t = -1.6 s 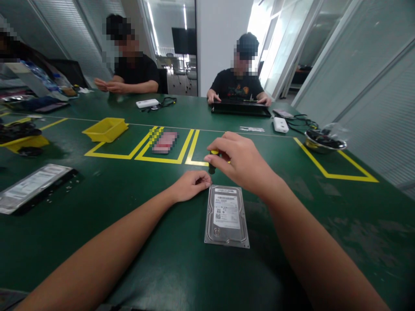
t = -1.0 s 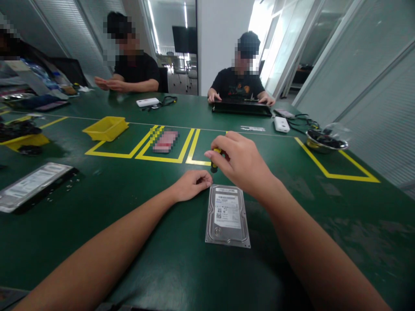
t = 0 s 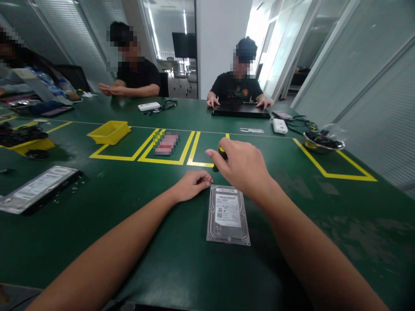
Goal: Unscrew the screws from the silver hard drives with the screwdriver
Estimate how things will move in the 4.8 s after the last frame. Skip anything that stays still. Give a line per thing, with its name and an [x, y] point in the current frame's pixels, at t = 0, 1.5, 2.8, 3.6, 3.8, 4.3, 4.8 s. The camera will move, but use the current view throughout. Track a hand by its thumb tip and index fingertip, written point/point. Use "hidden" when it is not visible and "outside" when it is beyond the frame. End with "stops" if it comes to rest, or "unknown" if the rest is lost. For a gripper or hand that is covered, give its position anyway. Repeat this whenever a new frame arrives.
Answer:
black and yellow screwdriver: [217, 162] [275, 185] [277, 188] stops
left hand: [210, 184]/[210, 186] [205, 184]/[209, 184] [87, 192]/[87, 193] [90, 187]/[83, 188] [94, 179]/[88, 178] [202, 176]/[201, 174] [231, 190]/[233, 189]
right hand: [210, 151]/[222, 154] [277, 189]/[282, 186] [255, 214]/[245, 212] [246, 242]/[235, 216] [246, 242]/[235, 217] [253, 253]/[237, 216] [251, 251]/[235, 217]

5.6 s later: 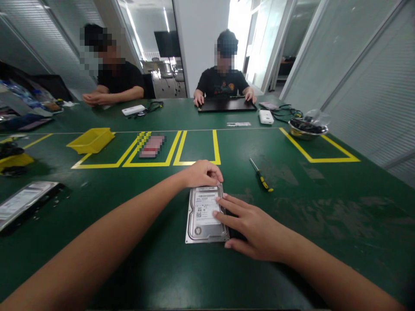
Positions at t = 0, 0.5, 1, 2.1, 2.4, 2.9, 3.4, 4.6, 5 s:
black and yellow screwdriver: [261, 178] [261, 178] [261, 178] [261, 178] [261, 178] [261, 178] [261, 178] [259, 142] [232, 148]
left hand: [218, 184]/[221, 183] [221, 187]/[223, 184] [222, 188]/[224, 184] [221, 187]/[223, 183] [221, 187]/[223, 183] [221, 187]/[222, 183] [218, 187]/[216, 180] [228, 203]/[215, 190] [226, 203]/[214, 191]

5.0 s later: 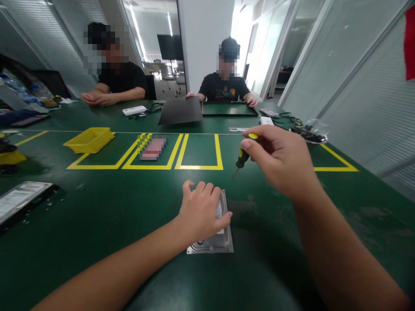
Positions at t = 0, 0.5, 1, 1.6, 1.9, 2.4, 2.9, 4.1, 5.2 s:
black and yellow screwdriver: [243, 156] [230, 166] [228, 167] stops
left hand: [231, 211]/[219, 197] [229, 209]/[224, 194] [229, 209]/[225, 194] [228, 208]/[225, 193] [229, 208]/[225, 193] [224, 204]/[224, 193] stops
right hand: [243, 141]/[242, 140] [227, 154]/[227, 152] [225, 155]/[226, 153] [221, 160]/[223, 157] [223, 159]/[225, 155] [224, 156]/[231, 157] [223, 158]/[224, 159] [228, 157]/[227, 152] [224, 158]/[220, 156]

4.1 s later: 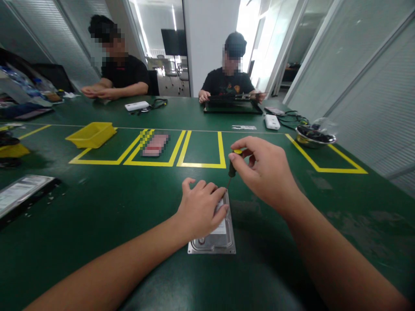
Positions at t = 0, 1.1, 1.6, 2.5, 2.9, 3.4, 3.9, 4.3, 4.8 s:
right hand: [233, 156]/[232, 150] [230, 156]/[225, 153] [243, 157]/[222, 150] [227, 154]/[242, 162] [231, 153]/[228, 150] [236, 156]/[227, 153] [241, 158]/[224, 150] [234, 158]/[225, 150] [233, 154]/[231, 150]

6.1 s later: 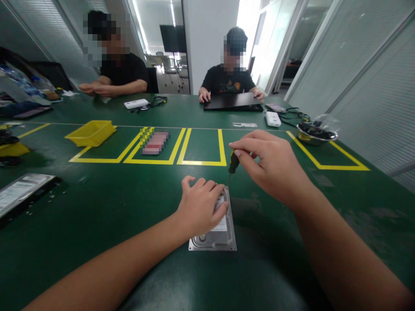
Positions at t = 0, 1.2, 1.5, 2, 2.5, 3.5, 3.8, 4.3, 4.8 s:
black and yellow screwdriver: [233, 164] [265, 148] [262, 172] [261, 186] [256, 184] [262, 188] stops
left hand: [227, 201]/[226, 189] [227, 202]/[227, 189] [232, 215]/[228, 188] [231, 218]/[227, 186] [232, 214]/[228, 184] [221, 204]/[225, 183] [202, 180]/[203, 171] [117, 180]/[104, 168] [66, 201]/[69, 193]
right hand: [241, 150]/[229, 148] [272, 141]/[274, 118] [264, 176]/[267, 174] [261, 191]/[267, 197] [259, 193]/[262, 190] [232, 210]/[232, 216] [224, 226]/[222, 224] [219, 237]/[217, 227] [221, 237]/[216, 226]

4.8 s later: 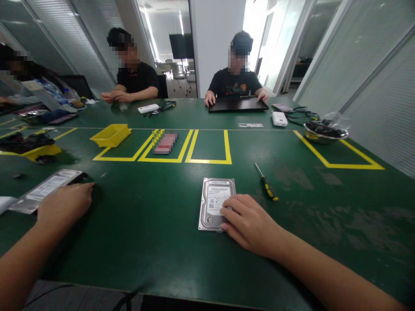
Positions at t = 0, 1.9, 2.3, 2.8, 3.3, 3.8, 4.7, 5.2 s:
right hand: [225, 225]/[220, 216] [225, 225]/[220, 215] [224, 225]/[221, 216] [224, 225]/[221, 215] [222, 221]/[220, 216] [209, 217]/[213, 217] [210, 231]/[206, 212] [211, 232]/[207, 213]

